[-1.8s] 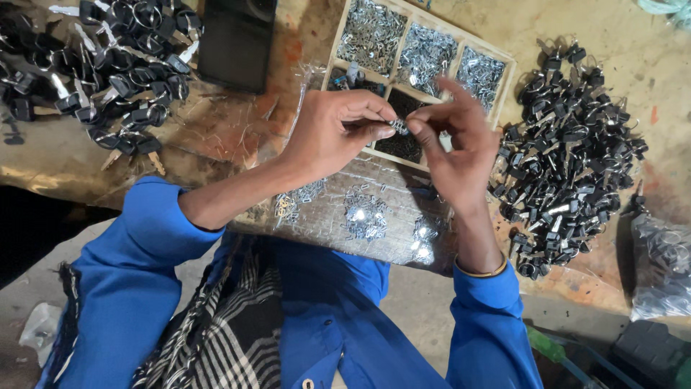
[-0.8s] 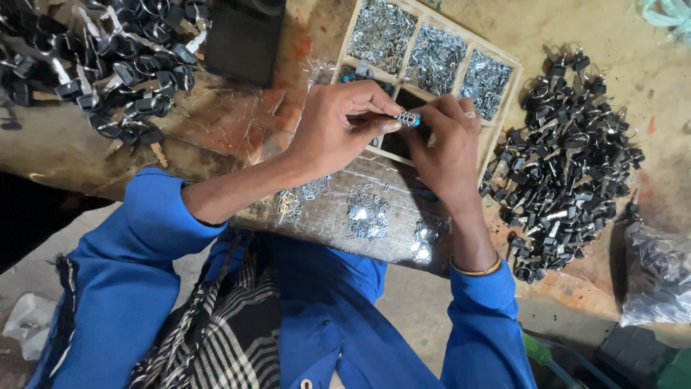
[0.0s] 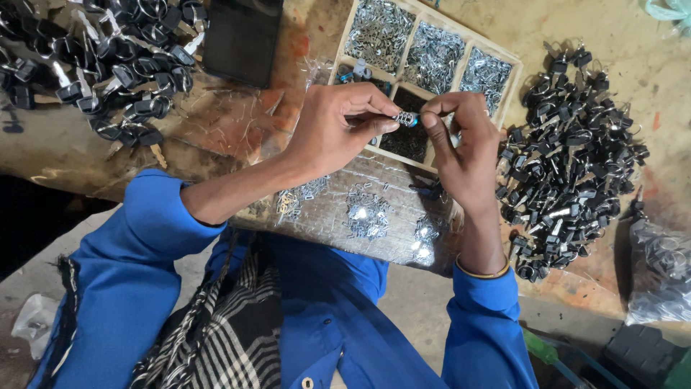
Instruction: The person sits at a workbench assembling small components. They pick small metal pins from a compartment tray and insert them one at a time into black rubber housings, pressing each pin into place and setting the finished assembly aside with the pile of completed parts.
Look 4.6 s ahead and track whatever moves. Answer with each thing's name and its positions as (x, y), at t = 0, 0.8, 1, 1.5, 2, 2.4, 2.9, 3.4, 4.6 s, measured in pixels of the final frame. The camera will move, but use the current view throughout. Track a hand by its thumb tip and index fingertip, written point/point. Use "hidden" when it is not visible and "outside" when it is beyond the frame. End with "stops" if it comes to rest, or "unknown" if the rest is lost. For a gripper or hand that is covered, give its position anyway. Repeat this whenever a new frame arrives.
small metal lock cylinder with blue end: (406, 119) (405, 120) (407, 120) (405, 114) (348, 143) (281, 209) (296, 233) (295, 233) (305, 236)
left hand: (392, 125)/(396, 112) (392, 128)/(398, 119) (397, 126)/(401, 115) (394, 119)/(394, 107) (337, 151)/(332, 137) (273, 219)/(273, 194) (292, 244)/(288, 228) (291, 245)/(286, 228) (298, 249)/(295, 235)
right hand: (424, 115)/(432, 112) (420, 126)/(423, 119) (458, 103)/(460, 91) (442, 197)/(447, 190) (327, 212)/(339, 184) (321, 236)/(334, 211) (331, 250)/(326, 242) (314, 222)/(314, 215) (323, 254)/(321, 246)

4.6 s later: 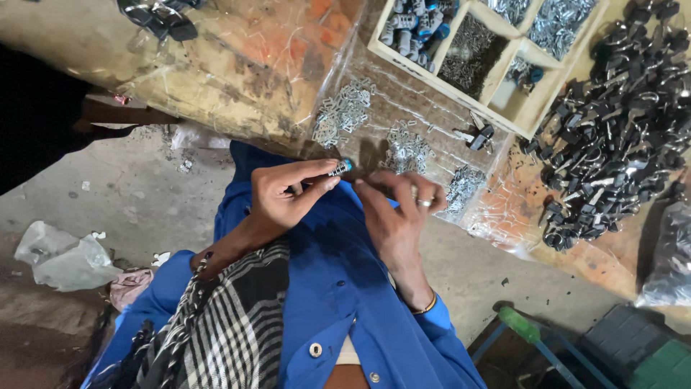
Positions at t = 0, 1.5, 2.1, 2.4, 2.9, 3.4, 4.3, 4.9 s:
small metal lock cylinder with blue end: (341, 168) (351, 174) (361, 174) (366, 181) (374, 194) (371, 195) (374, 191) (382, 196)
left hand: (333, 181)/(331, 164) (342, 186)/(343, 170) (351, 185)/(352, 169) (353, 193)/(357, 181) (361, 205)/(366, 193) (359, 204)/(364, 188) (362, 202)/(366, 185) (366, 208)/(372, 197)
right hand: (358, 188)/(359, 178) (373, 193)/(381, 189) (368, 185)/(396, 167) (368, 191)/(388, 180) (377, 206)/(391, 201) (412, 196)/(427, 185) (390, 214)/(397, 209) (379, 211)/(392, 204)

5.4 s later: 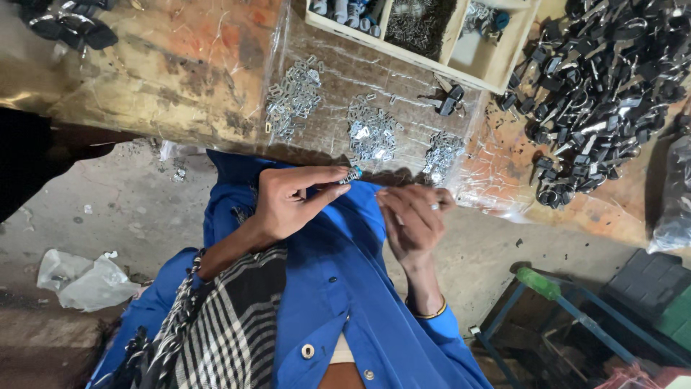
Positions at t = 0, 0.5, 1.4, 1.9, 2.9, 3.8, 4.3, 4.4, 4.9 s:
small metal lock cylinder with blue end: (351, 175) (355, 171) (363, 189) (340, 180) (349, 163) (344, 159) (355, 180) (350, 181) (354, 162)
black-headed keys on a ring: (448, 99) (448, 99) (448, 99) (448, 99) (448, 99) (448, 99) (448, 99) (448, 99) (442, 190)
left hand: (341, 190)/(339, 171) (340, 189)/(346, 173) (348, 206)/(355, 191) (332, 191)/(332, 175) (335, 178)/(337, 164) (330, 177)/(334, 161) (344, 196)/(351, 181) (348, 192)/(352, 174) (349, 169)/(350, 151)
right hand: (377, 198)/(381, 192) (357, 188)/(377, 175) (363, 202)/(382, 193) (393, 191)/(405, 180) (348, 180)/(356, 173) (345, 174)/(364, 155) (355, 189)/(366, 176) (393, 142)/(398, 130) (439, 172)/(454, 154)

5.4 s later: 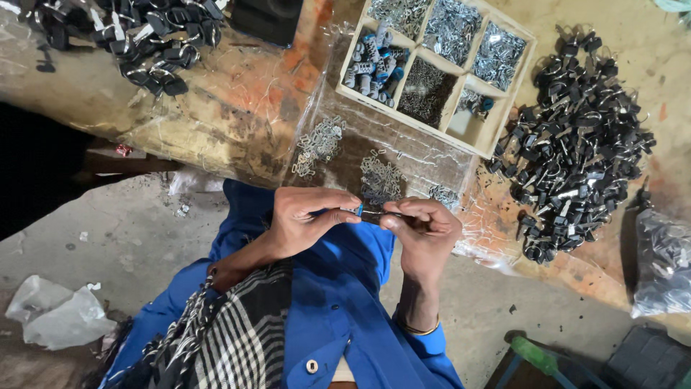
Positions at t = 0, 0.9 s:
left hand: (351, 214)/(352, 199) (357, 239)/(361, 208)
right hand: (387, 217)/(405, 207) (515, 161)/(537, 144)

